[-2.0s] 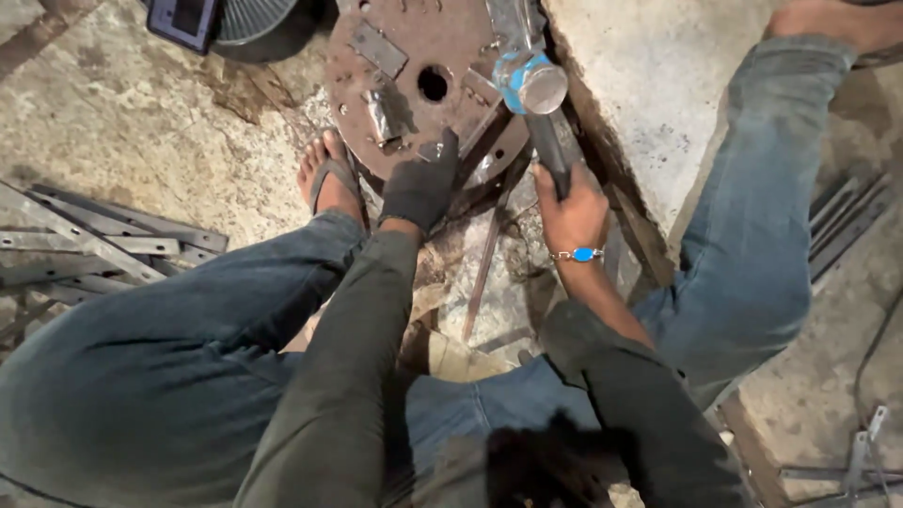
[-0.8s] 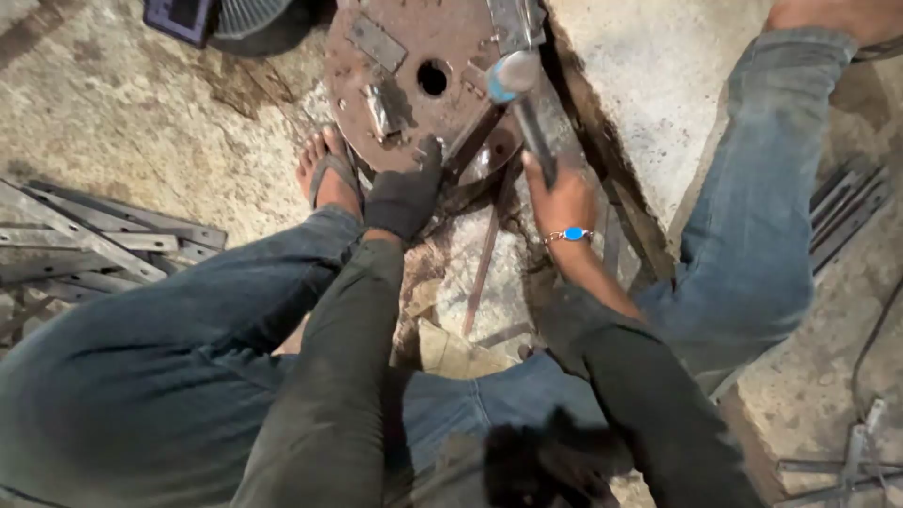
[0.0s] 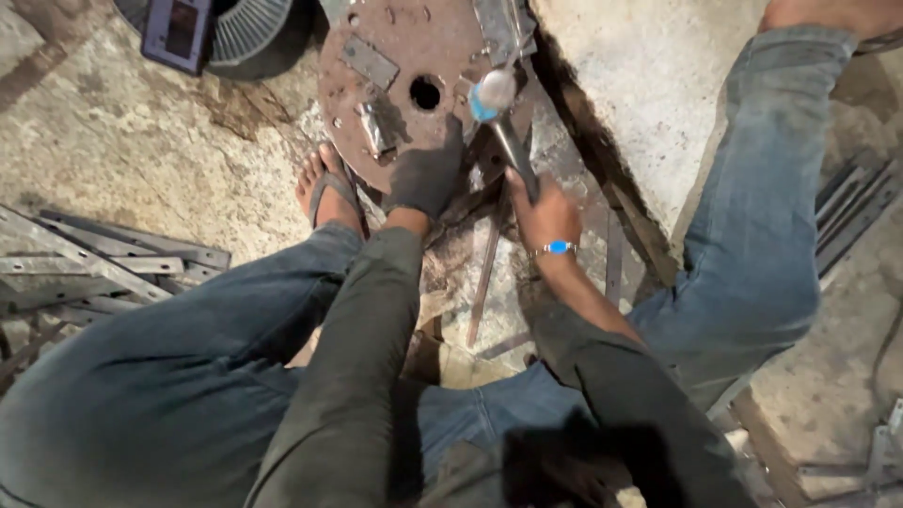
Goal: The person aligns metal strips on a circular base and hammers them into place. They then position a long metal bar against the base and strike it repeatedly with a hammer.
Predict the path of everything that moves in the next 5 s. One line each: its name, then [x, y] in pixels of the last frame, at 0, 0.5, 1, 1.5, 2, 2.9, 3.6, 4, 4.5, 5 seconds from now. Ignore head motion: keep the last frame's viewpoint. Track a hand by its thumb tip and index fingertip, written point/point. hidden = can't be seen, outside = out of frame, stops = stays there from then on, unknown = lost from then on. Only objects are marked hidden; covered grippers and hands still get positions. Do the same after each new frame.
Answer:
hammer with blue head: [504, 130] [542, 135] [569, 214] [585, 259] [677, 236] [604, 192] [759, 222] stops
flat gray metal strip with holes: [471, 130] [465, 143] [464, 155] [472, 134] [477, 123] [472, 139] [548, 184] [608, 176] [599, 196] [589, 188]
long rusty metal bar: [488, 260] [488, 260] [488, 260] [488, 260] [488, 260] [488, 260] [488, 260] [493, 252] [500, 243] [513, 266]
left hand: [452, 160]/[454, 112] [428, 185]/[436, 147] [423, 203]/[435, 164] [434, 177]/[441, 138] [443, 169]/[449, 133] [450, 195]/[450, 160] [548, 225]/[535, 207] [546, 237]/[528, 213] [520, 246]/[501, 237] [539, 269]/[520, 257]
right hand: [516, 173]/[538, 190] [519, 177]/[541, 190] [523, 181]/[548, 188] [528, 183]/[548, 199] [537, 175]/[557, 191] [562, 212]/[589, 206] [543, 191]/[552, 190] [595, 189]/[609, 191] [597, 200]/[612, 192] [590, 189]/[601, 185]

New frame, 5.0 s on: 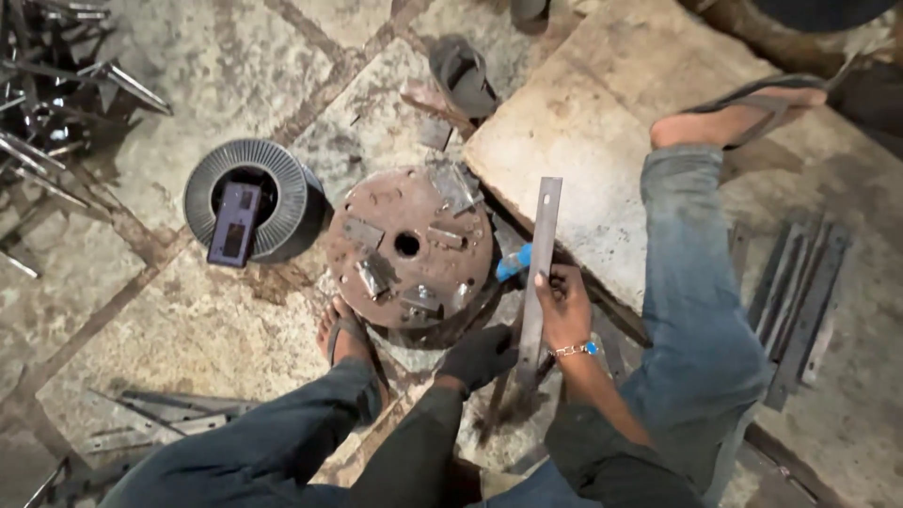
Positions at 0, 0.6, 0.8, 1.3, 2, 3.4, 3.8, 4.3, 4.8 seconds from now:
long rusty metal bar: [505, 360] [469, 223] [489, 267] [509, 258] [510, 266] [504, 265] [499, 264] [508, 266] [509, 267]
left hand: [519, 355]/[503, 348] [481, 237]/[478, 228] [480, 235]/[481, 228] [503, 237]/[511, 238] [504, 241]/[510, 239] [496, 239]/[503, 236] [490, 237]/[497, 232] [500, 238]/[508, 237] [500, 239]/[507, 237]
right hand: [537, 279]/[548, 274] [536, 276]/[542, 265] [531, 277]/[535, 270] [526, 271]/[531, 266] [523, 271]/[528, 267] [538, 267]/[531, 255] [540, 267]/[531, 250] [522, 270]/[535, 243] [521, 268]/[531, 244]

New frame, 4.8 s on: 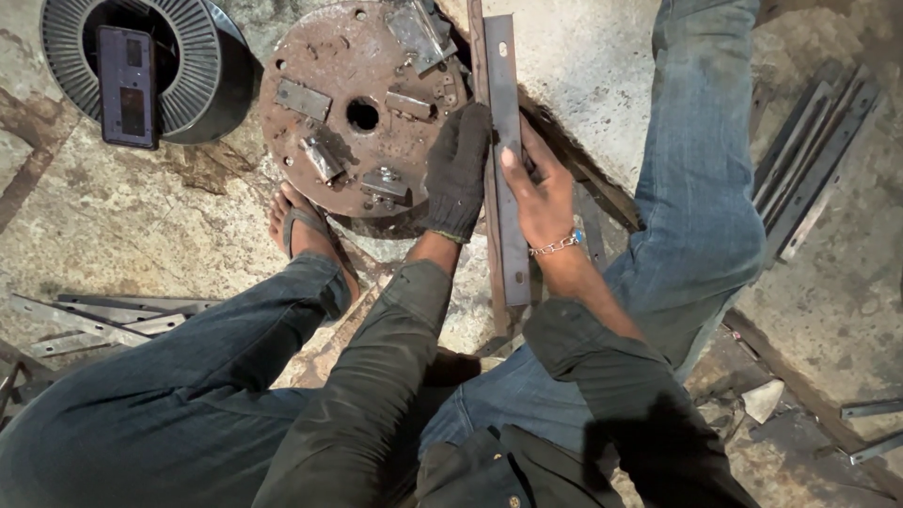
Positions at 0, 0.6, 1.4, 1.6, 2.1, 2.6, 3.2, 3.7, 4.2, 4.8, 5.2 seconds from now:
flat gray metal strip with holes: [508, 158] [508, 160] [510, 159] [510, 161] [509, 159] [508, 158] [507, 159] [509, 158] [506, 156] [535, 159] [527, 155]
right hand: [504, 153]/[516, 118] [502, 156]/[518, 119] [503, 153]/[516, 118] [503, 154]/[516, 118] [503, 155]/[516, 120] [503, 156]/[517, 120] [502, 155]/[518, 119] [504, 156]/[518, 120] [499, 153]/[512, 117] [542, 146]/[521, 132] [530, 151]/[518, 126]

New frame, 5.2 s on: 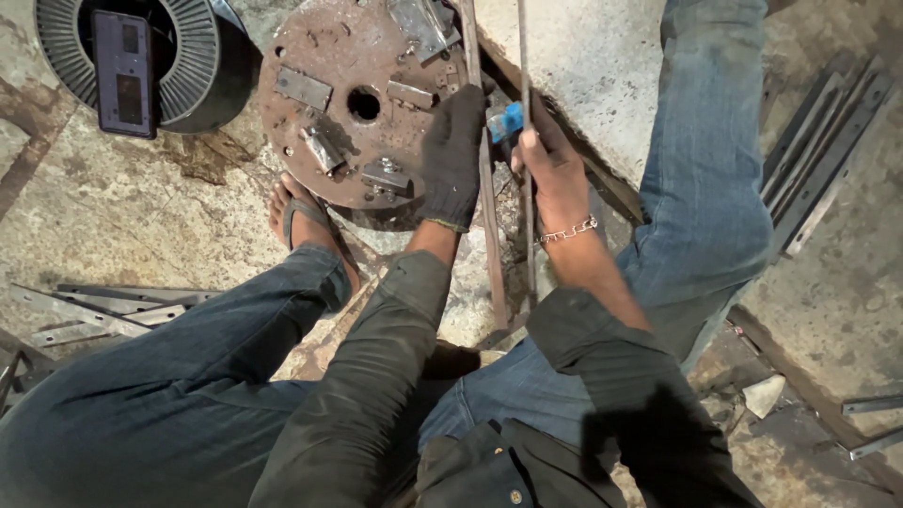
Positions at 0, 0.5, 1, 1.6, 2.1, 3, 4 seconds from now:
flat gray metal strip with holes: [528, 141] [510, 145] [508, 145] [506, 144] [506, 145] [516, 139] [496, 146]
left hand: [468, 97]/[473, 87] [475, 95]/[487, 98] [473, 97]/[484, 98] [472, 101]/[478, 92] [473, 100]/[479, 95] [464, 96]/[472, 87] [458, 95]/[467, 85]
right hand: [531, 137]/[519, 112] [504, 141]/[525, 100] [503, 141]/[524, 99] [501, 140]/[521, 99] [501, 139]/[520, 98] [532, 138]/[517, 148] [491, 153]/[511, 108]

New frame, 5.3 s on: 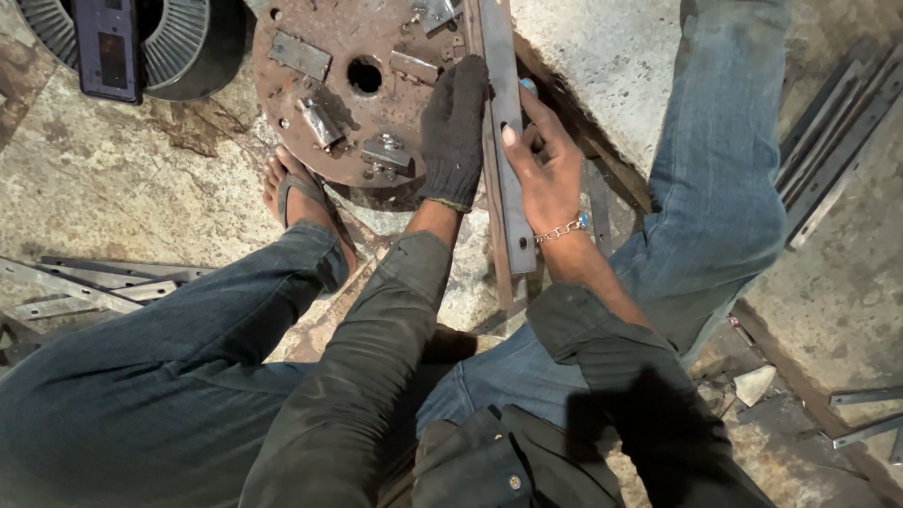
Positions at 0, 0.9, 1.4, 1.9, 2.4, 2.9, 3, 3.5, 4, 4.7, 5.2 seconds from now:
hammer with blue head: [528, 87] [528, 87] [528, 87] [528, 87] [528, 87] [528, 87] [528, 87] [420, 137] [483, 136] [396, 92] [347, 101]
flat gray metal strip with holes: [506, 127] [507, 126] [507, 127] [526, 123] [501, 144] [466, 131] [451, 131] [403, 122] [404, 120] [418, 85] [415, 105]
long rusty metal bar: [485, 120] [485, 121] [484, 121] [468, 138] [455, 185] [372, 234] stops
left hand: [470, 71]/[481, 64] [471, 72]/[482, 64] [471, 72]/[482, 67] [480, 119]/[460, 109] [475, 189]/[459, 180] [482, 213]/[461, 162] [460, 188]/[448, 164] [382, 178]/[375, 163] [394, 167]/[380, 148] [409, 124]/[403, 118] [409, 152]/[401, 143]
right hand: [502, 133]/[524, 89] [503, 134]/[524, 89] [505, 137]/[526, 90] [518, 137]/[536, 96] [494, 145]/[512, 111] [476, 143]/[487, 122] [458, 142]/[467, 128] [469, 138]/[479, 127] [519, 188]/[549, 163] [484, 139]/[510, 146] [459, 146]/[494, 147]

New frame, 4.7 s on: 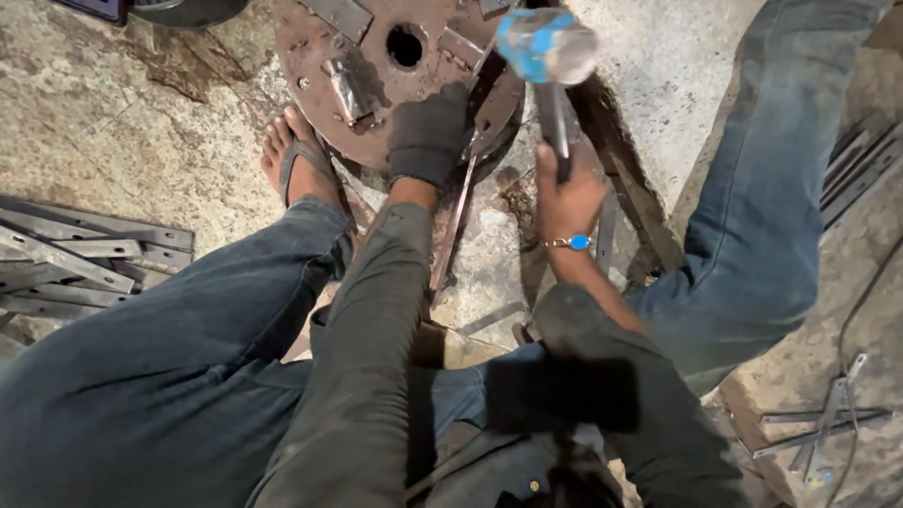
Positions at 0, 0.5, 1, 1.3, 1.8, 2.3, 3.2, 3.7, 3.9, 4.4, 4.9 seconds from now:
hammer with blue head: [550, 92] [512, 98] [555, 95] [519, 107] [506, 96] [531, 76] [501, 108] [539, 90] [530, 89] [559, 83] [541, 89]
flat gray metal strip with holes: [477, 73] [471, 94] [472, 82] [472, 82] [477, 70] [478, 77] [469, 96] [488, 67] [487, 69] [478, 88] [471, 107]
left hand: [459, 112]/[452, 104] [454, 141]/[446, 130] [452, 143]/[438, 131] [451, 122]/[442, 117] [464, 111]/[457, 102] [452, 136]/[441, 131] [457, 141]/[444, 128] [463, 112]/[458, 103] [465, 114]/[457, 108] [454, 139]/[444, 130] [433, 151]/[429, 142]
right hand: [549, 146]/[561, 156] [522, 148]/[547, 154] [547, 149]/[560, 164] [518, 156]/[546, 161] [527, 144]/[552, 142] [527, 139]/[552, 150] [515, 157]/[542, 166] [532, 148]/[558, 158] [528, 144]/[555, 154] [547, 141]/[567, 142] [540, 140]/[562, 154]

